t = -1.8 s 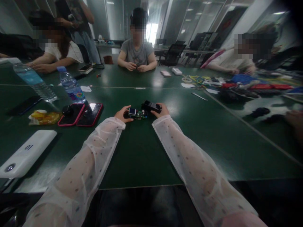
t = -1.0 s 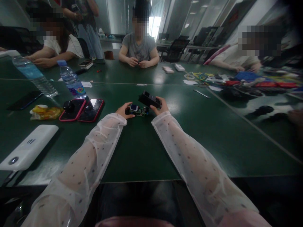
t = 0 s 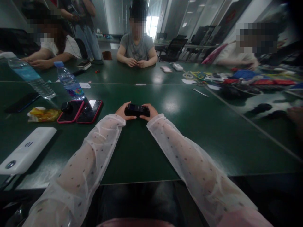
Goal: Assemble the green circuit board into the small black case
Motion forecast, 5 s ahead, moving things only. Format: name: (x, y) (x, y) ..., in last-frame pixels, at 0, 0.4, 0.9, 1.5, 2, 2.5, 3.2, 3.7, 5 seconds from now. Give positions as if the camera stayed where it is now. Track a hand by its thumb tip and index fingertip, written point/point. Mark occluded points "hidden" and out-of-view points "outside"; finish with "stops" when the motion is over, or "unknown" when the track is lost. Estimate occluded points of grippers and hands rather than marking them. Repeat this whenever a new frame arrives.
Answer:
small black case: (138, 110) (138, 112) (138, 112) (138, 113) (137, 112) (137, 109) (139, 110) (152, 99) (156, 104)
left hand: (135, 118)/(131, 102) (133, 110)/(133, 104) (133, 107)/(135, 106) (134, 108)/(135, 106) (135, 119)/(133, 106) stops
right hand: (141, 117)/(142, 107) (141, 118)/(142, 107) (142, 112)/(143, 106) (141, 111)/(144, 107) (142, 110)/(145, 106) (144, 108)/(145, 106) (140, 115)/(142, 106) (151, 103)/(156, 98) (154, 108)/(161, 99)

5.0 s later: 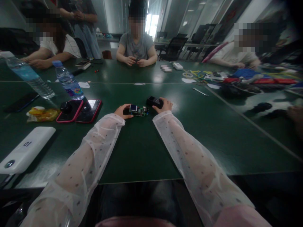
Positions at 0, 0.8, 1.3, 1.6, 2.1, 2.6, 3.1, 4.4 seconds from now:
small black case: (155, 103) (147, 100) (138, 110) stops
left hand: (133, 117)/(132, 105) (133, 117)/(131, 106) (133, 118)/(132, 104) (134, 117)/(131, 105) (133, 107)/(133, 106) stops
right hand: (153, 107)/(160, 99) (146, 106)/(152, 97) (140, 116)/(141, 105) (140, 118)/(141, 106) (138, 118)/(139, 106) (145, 105)/(142, 105) stops

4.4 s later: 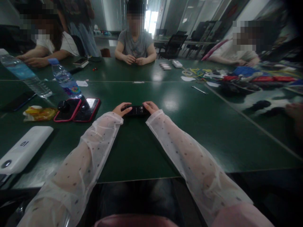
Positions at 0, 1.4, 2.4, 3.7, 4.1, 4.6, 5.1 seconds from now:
small black case: (135, 110) (135, 109) (153, 100) (151, 100) (140, 103) (136, 107) (135, 109)
left hand: (132, 108)/(131, 104) (132, 115)/(129, 104) (131, 115)/(129, 104) (132, 114)/(130, 104) (132, 114)/(129, 104) (132, 116)/(129, 101) (128, 105)/(130, 104)
right hand: (143, 103)/(143, 104) (137, 110)/(140, 104) (151, 103)/(158, 99) (150, 105)/(155, 97) (140, 108)/(144, 98) (137, 112)/(139, 102) (138, 115)/(138, 105)

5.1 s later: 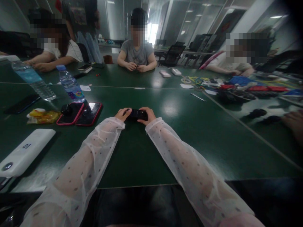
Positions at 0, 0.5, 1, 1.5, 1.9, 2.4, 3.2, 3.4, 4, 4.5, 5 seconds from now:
small black case: (136, 115) (136, 115) (136, 115) (137, 114) (141, 110) (162, 103) (159, 106) (159, 106) (148, 104) (140, 111) (139, 114)
left hand: (130, 110)/(131, 109) (132, 111)/(132, 109) (132, 112)/(131, 109) (133, 121)/(131, 108) stops
right hand: (139, 121)/(140, 111) (137, 122)/(140, 109) (139, 121)/(140, 111) (139, 120)/(141, 110) (142, 115)/(145, 107) (160, 107)/(167, 103) (160, 105)/(167, 102) (157, 109)/(166, 103) (148, 111)/(152, 101) (141, 117)/(143, 106) (141, 120)/(142, 109)

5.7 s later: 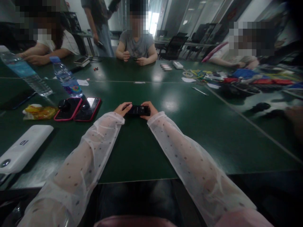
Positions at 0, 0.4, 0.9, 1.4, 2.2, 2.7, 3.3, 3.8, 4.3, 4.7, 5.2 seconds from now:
small black case: (138, 110) (137, 110) (138, 111) (138, 111) (136, 107) (139, 106) (162, 98) (160, 100) (158, 100) (144, 102) (142, 103)
left hand: (132, 104)/(132, 104) (133, 106)/(133, 103) (133, 106)/(133, 103) (131, 104)/(132, 103) (133, 111)/(130, 102) (132, 115)/(131, 103) stops
right hand: (140, 117)/(142, 106) (141, 110)/(143, 105) (141, 111)/(144, 105) (142, 110)/(145, 105) (143, 105)/(143, 105) (139, 112)/(142, 103) (160, 103)/(167, 98) (157, 105)/(165, 98) (157, 105)/(162, 98) (144, 107)/(148, 97) (142, 109)/(145, 98)

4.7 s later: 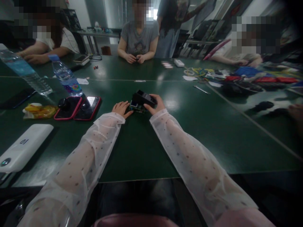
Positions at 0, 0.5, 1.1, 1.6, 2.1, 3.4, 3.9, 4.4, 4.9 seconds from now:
small black case: (144, 100) (142, 102) (139, 107) (137, 109) (137, 110) (137, 110) (137, 110) (136, 108) (136, 107)
left hand: (133, 112)/(131, 104) (132, 112)/(130, 104) (135, 114)/(130, 105) (130, 105)/(129, 107) (131, 106)/(129, 108) (131, 108)/(129, 107) (131, 106)/(129, 107) (133, 115)/(129, 104) (133, 113)/(130, 105)
right hand: (144, 106)/(149, 96) (143, 107)/(146, 97) (141, 114)/(142, 103) (141, 116)/(140, 105) (139, 112)/(140, 103) (141, 110)/(142, 106) (141, 110)/(143, 106) (141, 108)/(143, 105) (142, 106)/(143, 105)

